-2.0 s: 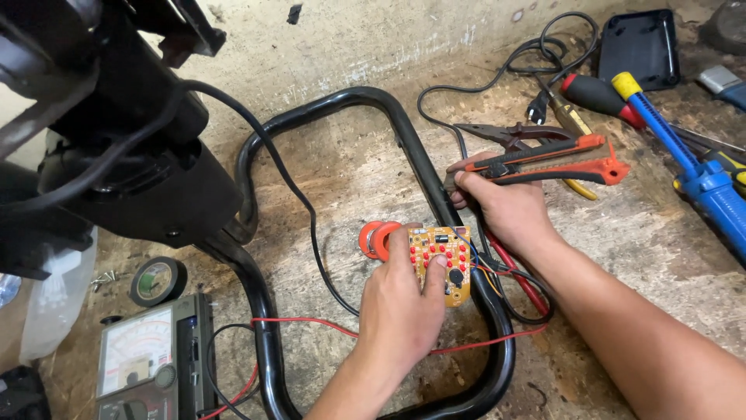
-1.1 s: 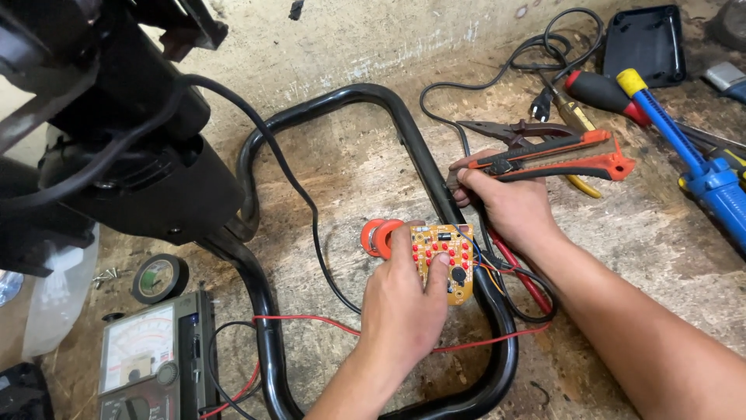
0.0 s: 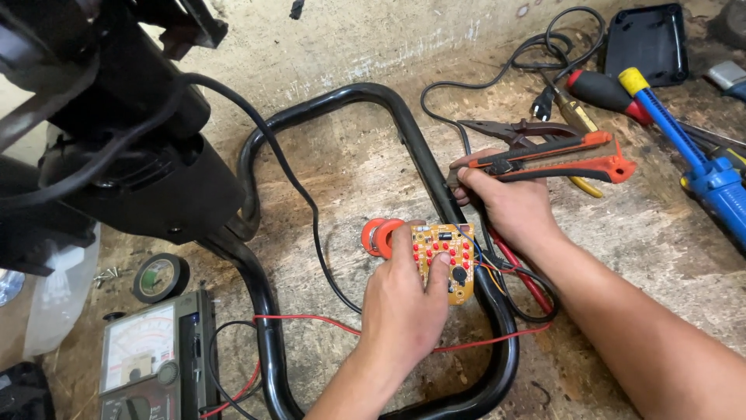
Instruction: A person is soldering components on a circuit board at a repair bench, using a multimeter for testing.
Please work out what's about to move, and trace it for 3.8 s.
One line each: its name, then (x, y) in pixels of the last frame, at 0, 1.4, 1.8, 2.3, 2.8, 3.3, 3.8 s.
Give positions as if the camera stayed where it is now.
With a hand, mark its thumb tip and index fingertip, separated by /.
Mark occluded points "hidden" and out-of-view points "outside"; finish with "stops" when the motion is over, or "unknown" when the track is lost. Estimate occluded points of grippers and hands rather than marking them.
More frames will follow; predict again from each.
left hand: (442, 256)/(409, 226) (444, 256)/(407, 224) (443, 255)/(410, 226) (441, 255)/(418, 239) (442, 255)/(412, 230) stops

